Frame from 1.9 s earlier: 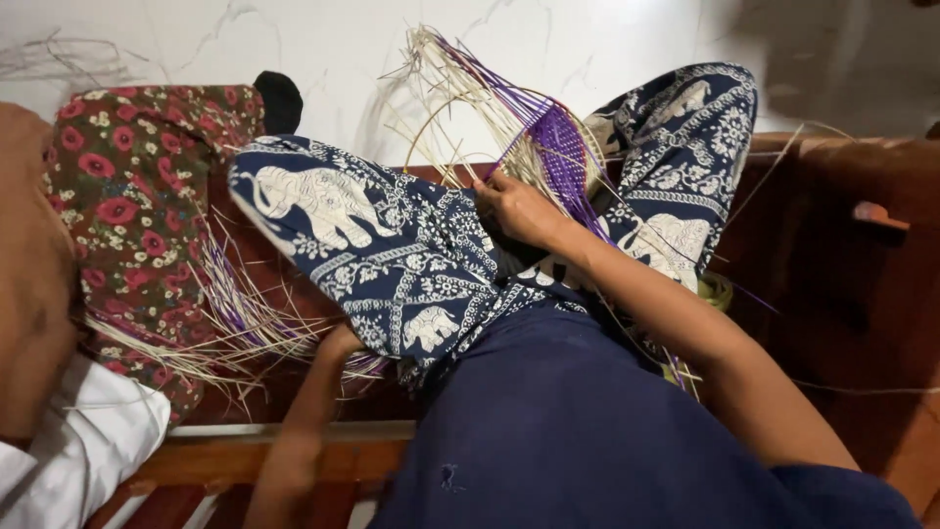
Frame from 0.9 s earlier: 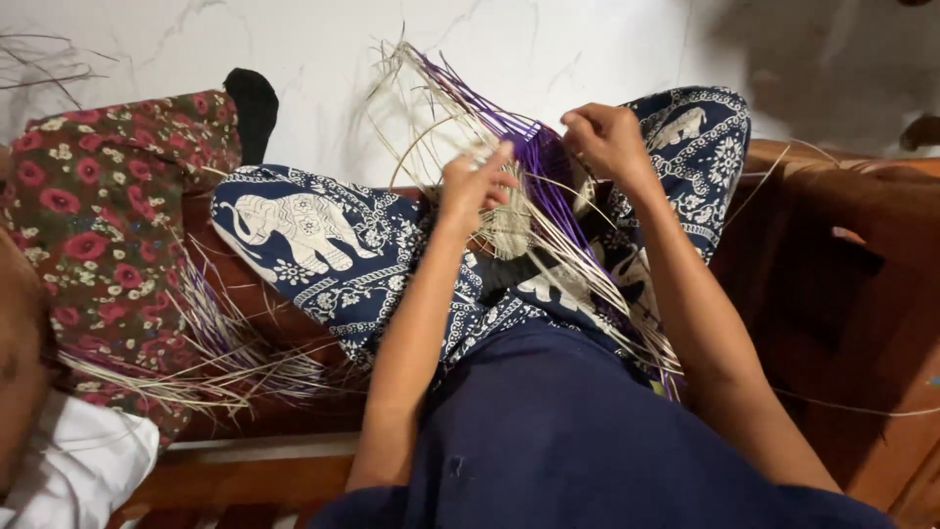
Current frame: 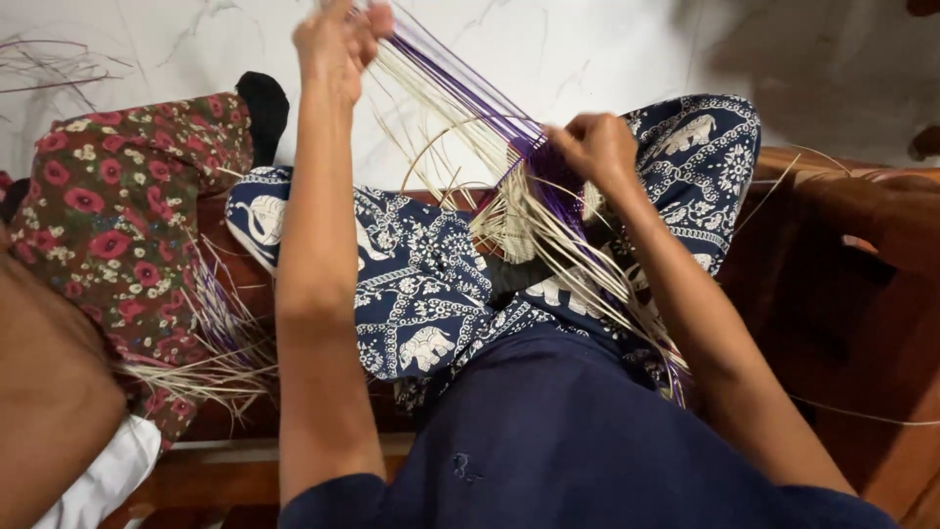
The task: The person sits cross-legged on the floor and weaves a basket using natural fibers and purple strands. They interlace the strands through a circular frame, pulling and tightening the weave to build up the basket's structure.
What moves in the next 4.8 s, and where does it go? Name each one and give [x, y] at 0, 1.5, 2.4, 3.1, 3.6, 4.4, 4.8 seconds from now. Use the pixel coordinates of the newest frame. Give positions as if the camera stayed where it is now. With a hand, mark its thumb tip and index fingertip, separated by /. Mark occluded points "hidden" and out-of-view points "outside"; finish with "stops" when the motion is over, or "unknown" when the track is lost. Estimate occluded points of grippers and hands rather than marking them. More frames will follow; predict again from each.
left hand: outside [484, 201]/[484, 187] [497, 188]/[496, 181] [506, 181]/[491, 184] [505, 180]/[496, 175] [506, 171]/[508, 165] [506, 169]/[505, 164]
right hand: [546, 129]/[564, 149] [479, 175]/[494, 168] [516, 179]/[523, 179] [507, 156]/[508, 158] [505, 158]/[514, 156] [526, 149]/[527, 151] [503, 169]/[519, 175]

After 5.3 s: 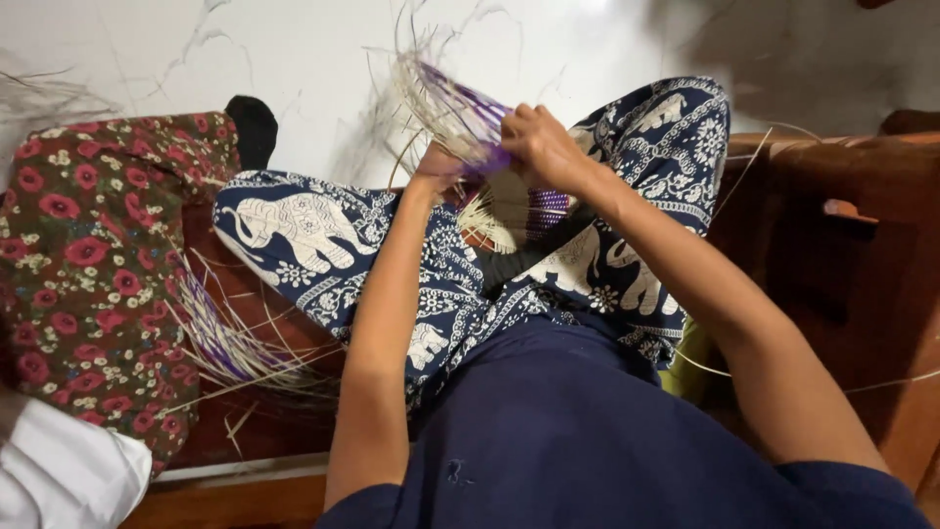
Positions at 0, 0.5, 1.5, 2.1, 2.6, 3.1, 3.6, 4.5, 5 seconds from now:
left hand: [491, 159]/[490, 156] [493, 163]/[489, 159] [505, 169]/[504, 153] [504, 166]/[503, 153] [506, 163]/[503, 151] [502, 148]/[507, 141] [505, 144]/[508, 143] [504, 144]/[507, 140] [515, 142]/[514, 140]
right hand: [504, 162]/[510, 163] [501, 157]/[510, 152] [504, 140]/[510, 136] [497, 142]/[504, 133] [507, 142]/[517, 135] [501, 121]/[507, 116] [515, 138]/[515, 132] [494, 125]/[507, 123] [499, 121]/[499, 115]

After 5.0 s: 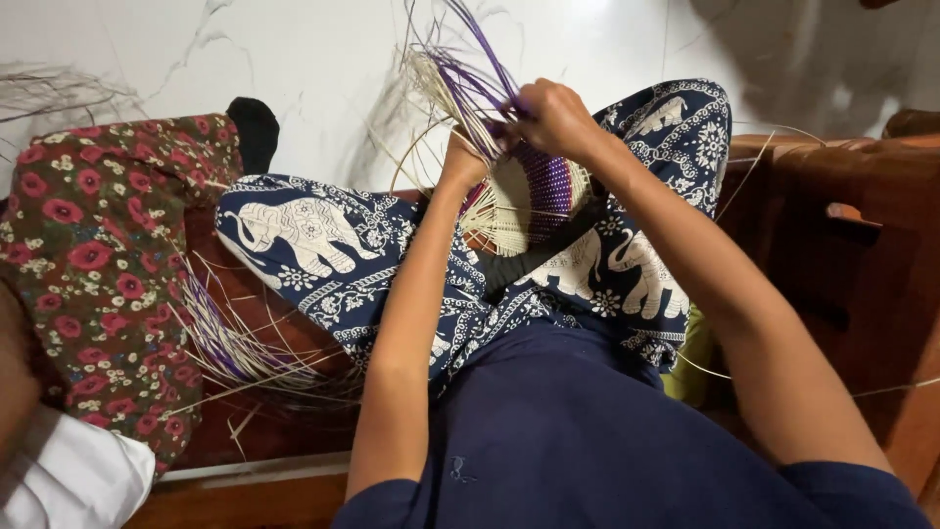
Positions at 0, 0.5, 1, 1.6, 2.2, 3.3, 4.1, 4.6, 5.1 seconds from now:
left hand: [516, 146]/[516, 144] [502, 132]/[502, 133] [514, 140]/[518, 145] [511, 138]/[516, 146] [508, 134]/[516, 132] [518, 121]/[516, 119] [487, 105]/[488, 102] [409, 66]/[412, 55] [318, 11]/[297, 52]
right hand: [501, 126]/[500, 119] [483, 107]/[490, 105] [523, 117]/[525, 116] [527, 138]/[514, 129] [524, 137]/[527, 132] [491, 103]/[484, 95] [476, 152]/[506, 59] [559, 164]/[571, 170] [629, 134]/[613, 150]

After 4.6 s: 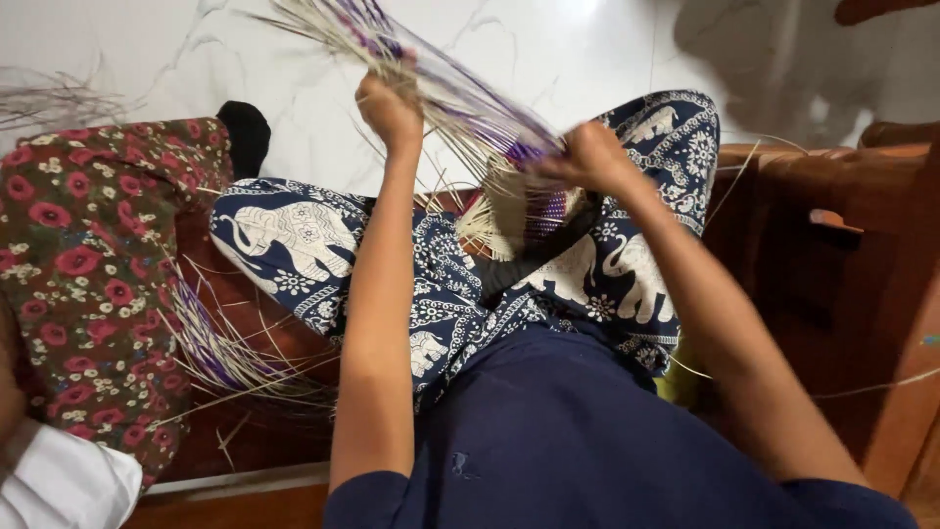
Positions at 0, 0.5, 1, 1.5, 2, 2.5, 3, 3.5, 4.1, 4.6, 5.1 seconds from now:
left hand: [401, 70]/[405, 59] [311, 13]/[288, 53] [490, 88]/[422, 114] [647, 166]/[634, 150] [627, 337]/[616, 301] [538, 130]/[526, 124] [510, 126]/[496, 113] [482, 123]/[485, 133] [502, 154]/[513, 137] [508, 138]/[513, 131] [502, 138]/[497, 131]
right hand: [549, 168]/[560, 174] [616, 140]/[601, 155] [602, 139]/[587, 170] [548, 218]/[574, 229] [548, 177]/[553, 165] [629, 277]/[637, 289] [523, 161]/[507, 150] [510, 124]/[520, 138] [589, 72]/[585, 80] [514, 102]/[518, 115] [534, 126]/[532, 132]

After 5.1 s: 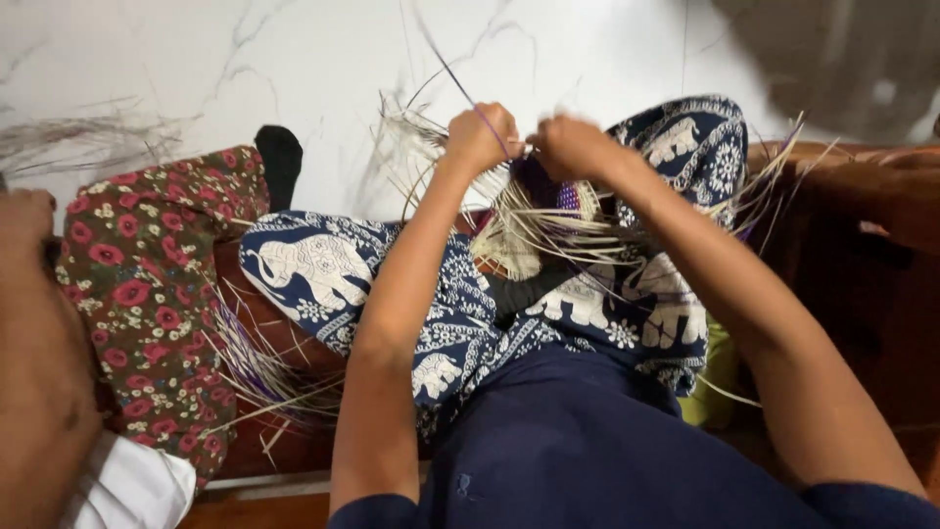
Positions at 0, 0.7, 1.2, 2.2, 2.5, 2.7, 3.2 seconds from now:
left hand: [518, 146]/[513, 138] [527, 132]/[513, 140] [514, 137]/[497, 129] [510, 134]/[498, 124] [527, 146]/[528, 138] [477, 192]/[488, 188] [470, 210]/[477, 217]
right hand: [547, 136]/[546, 141] outside [510, 131]/[534, 149] [518, 95]/[513, 106] outside/[517, 17] [514, 120]/[521, 124] [478, 187]/[474, 185]

